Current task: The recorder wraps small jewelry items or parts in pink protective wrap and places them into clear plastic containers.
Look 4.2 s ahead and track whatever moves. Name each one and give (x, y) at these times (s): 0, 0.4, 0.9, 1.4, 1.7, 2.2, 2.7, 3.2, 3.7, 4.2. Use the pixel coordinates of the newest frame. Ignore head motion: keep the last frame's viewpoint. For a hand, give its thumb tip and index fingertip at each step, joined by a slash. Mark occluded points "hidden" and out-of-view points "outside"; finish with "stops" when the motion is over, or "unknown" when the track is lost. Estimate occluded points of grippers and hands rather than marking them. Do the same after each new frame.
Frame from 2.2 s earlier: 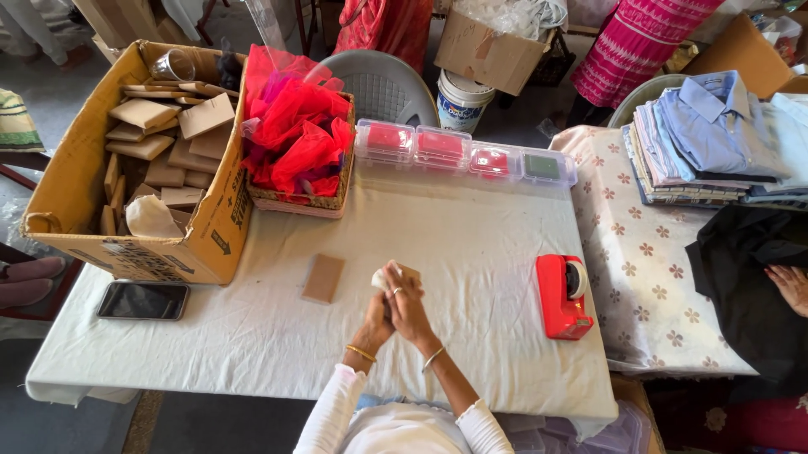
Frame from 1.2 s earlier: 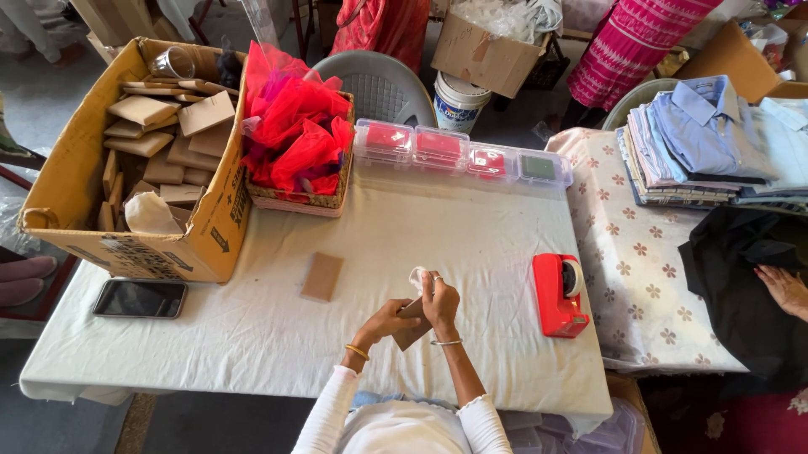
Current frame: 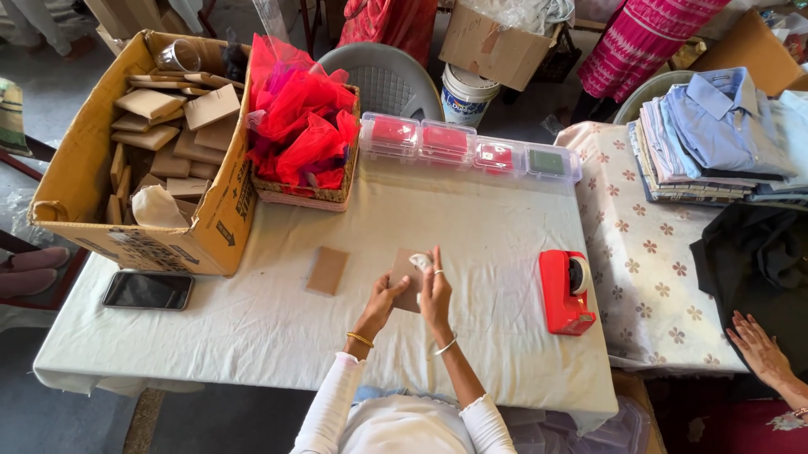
brown cardboard piece: (407, 279) (385, 269) (404, 281) (407, 277) (396, 271) (404, 264) (400, 284) (394, 303) (393, 305) (389, 296)
white wiping cloth: (420, 262) (407, 277) (416, 264) (429, 265) (384, 273) (385, 275) (384, 283) (392, 279) stops
left hand: (406, 278)/(409, 271) (381, 272)/(371, 262) (407, 281)/(400, 259) (398, 277)/(395, 266) (386, 267)/(402, 258) (384, 273)/(403, 267) (372, 286)/(397, 286) (380, 291)/(393, 296) (377, 292)/(395, 296) (368, 287)/(392, 283)
right hand: (430, 267)/(439, 246) (413, 284)/(410, 270) (419, 275)/(428, 253) (442, 271)/(439, 254) (394, 283)/(392, 260) (389, 277)/(390, 261) (386, 299)/(381, 278) (393, 301)/(388, 279) (400, 288)/(394, 271) (403, 287)/(406, 265)

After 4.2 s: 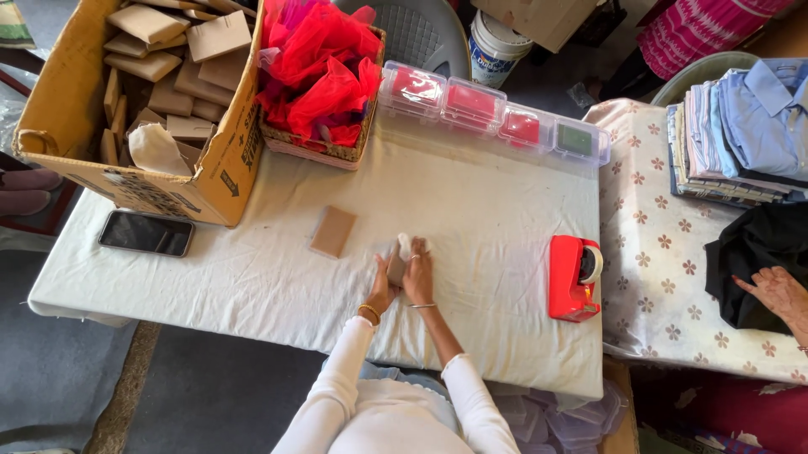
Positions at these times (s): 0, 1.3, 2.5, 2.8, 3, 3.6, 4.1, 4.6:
brown cardboard piece: (395, 264) (418, 261) (413, 257) (407, 251) (404, 251) (414, 258) (396, 262) (394, 266)
flat brown packet with clear edge: (333, 231) (333, 231) (410, 257) (405, 251) (402, 251) hidden hidden hidden
white wiping cloth: (405, 245) (473, 258) stops
left hand: (374, 253)/(399, 250) (404, 253)/(402, 240) (404, 263)/(408, 252) (398, 259)/(400, 251) (399, 261)/(397, 250) (412, 276)/(397, 253) (319, 102)/(310, 82) (288, 21)/(277, 53)
right hand: (411, 258)/(416, 236) (416, 249)/(410, 247) (429, 247)/(425, 246) (399, 276)/(413, 240) (399, 276)/(413, 239) (413, 261)/(409, 251) (391, 280)/(409, 247) (389, 284)/(406, 247)

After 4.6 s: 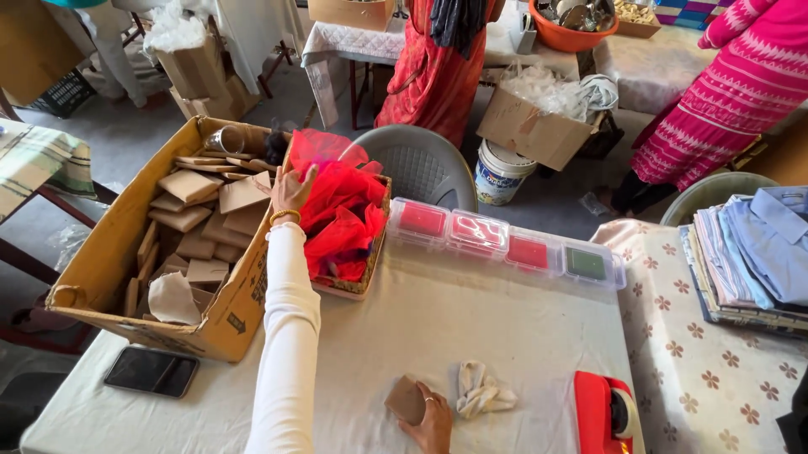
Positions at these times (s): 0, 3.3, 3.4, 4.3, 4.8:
brown cardboard piece: (405, 400) hidden hidden hidden (423, 419)
pink-red mesh wrap sheet: hidden (405, 404) (409, 409) (404, 431) (403, 402)
right hand: (399, 422)/(418, 378) (413, 410)/(430, 401) (416, 412)/(435, 400) (456, 400)/(462, 406) (451, 398)/(465, 388)

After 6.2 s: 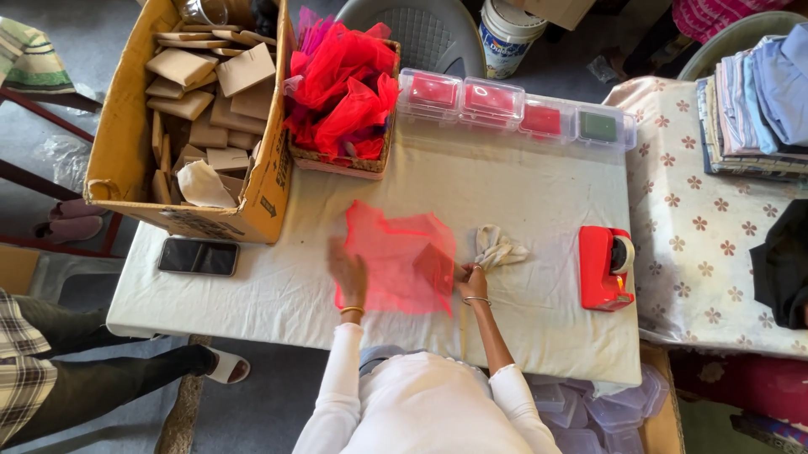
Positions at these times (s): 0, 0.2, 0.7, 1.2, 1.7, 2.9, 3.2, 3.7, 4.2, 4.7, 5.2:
brown cardboard piece: (434, 267) (439, 267) (464, 296) (488, 328) (503, 279) (482, 307) (457, 260) (426, 251) stops
pink-red mesh wrap sheet: (396, 259) (388, 257) (387, 264) (423, 245) (433, 246) (418, 259) (418, 260) (418, 260) (418, 260) (426, 262) (427, 279)
left hand: (356, 255)/(338, 239) (420, 253)/(414, 245) (451, 242)/(442, 229) (496, 236)/(486, 213) (388, 274)/(365, 254) (375, 218)/(369, 212) (368, 243)/(340, 234) (375, 262)/(352, 249) (407, 262)/(403, 246) (410, 216)/(423, 197) (407, 248)/(409, 248)
right hand: (445, 276)/(463, 267) (447, 279)/(464, 269) (457, 308)/(474, 302) (489, 341)/(506, 337) (501, 296)/(501, 284) (486, 315)/(494, 309) (468, 266)/(478, 253) (436, 243)/(446, 239) (440, 231)/(457, 218) (473, 229)/(475, 228) (488, 255)/(486, 251)

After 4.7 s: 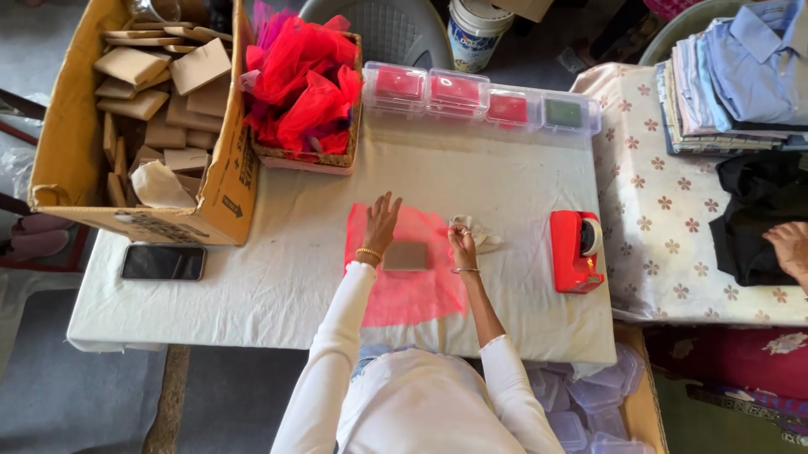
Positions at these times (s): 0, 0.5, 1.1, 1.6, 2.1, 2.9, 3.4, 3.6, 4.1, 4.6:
pink-red mesh wrap sheet: (404, 265) (406, 282) (402, 279) (405, 278) (403, 272) (400, 270) (405, 276) (404, 274) (406, 276) (401, 271)
left hand: (386, 220)/(398, 200) (385, 252)/(387, 252) (378, 268)/(370, 251) (393, 265)/(398, 233) (385, 261)/(394, 226) (355, 240)/(343, 216) (398, 260)/(403, 245) (395, 266)/(400, 258) (400, 278)/(402, 260) (403, 293)/(392, 253)
right hand: (451, 229)/(452, 229) (466, 255)/(464, 250) (417, 254)/(423, 233) (415, 269)/(414, 234) (418, 261)/(416, 225) (416, 254)/(419, 228) (412, 261)/(417, 244) (417, 262)/(416, 253) (411, 284)/(418, 260) (420, 273)/(444, 245)

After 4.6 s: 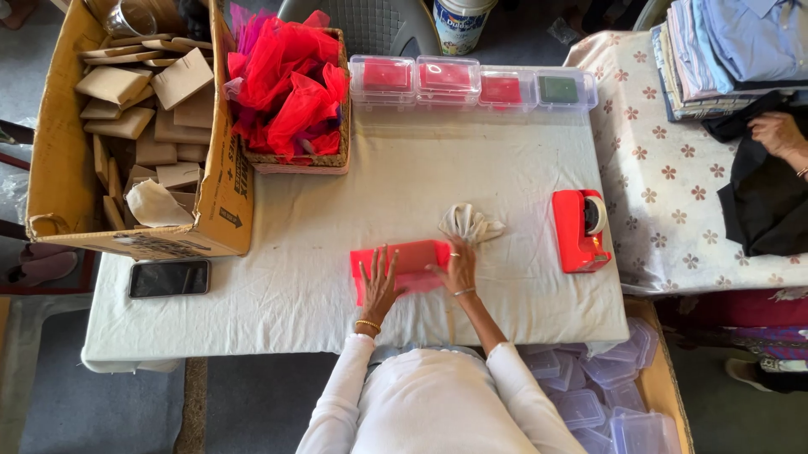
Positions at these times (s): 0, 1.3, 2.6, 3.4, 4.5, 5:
pink-red mesh wrap sheet: (405, 266) (412, 264) (414, 248) (417, 261) (415, 270) (413, 244)
left hand: (409, 287)/(395, 248) (406, 285)/(398, 248) (403, 249)/(401, 232) (403, 273)/(395, 237) (400, 282)/(406, 257) (388, 245)/(398, 240)
right hand: (425, 266)/(447, 236) (486, 240)/(493, 237) (421, 255)/(423, 229) (444, 279)/(446, 272) (426, 286)/(424, 255) (433, 250)/(426, 239)

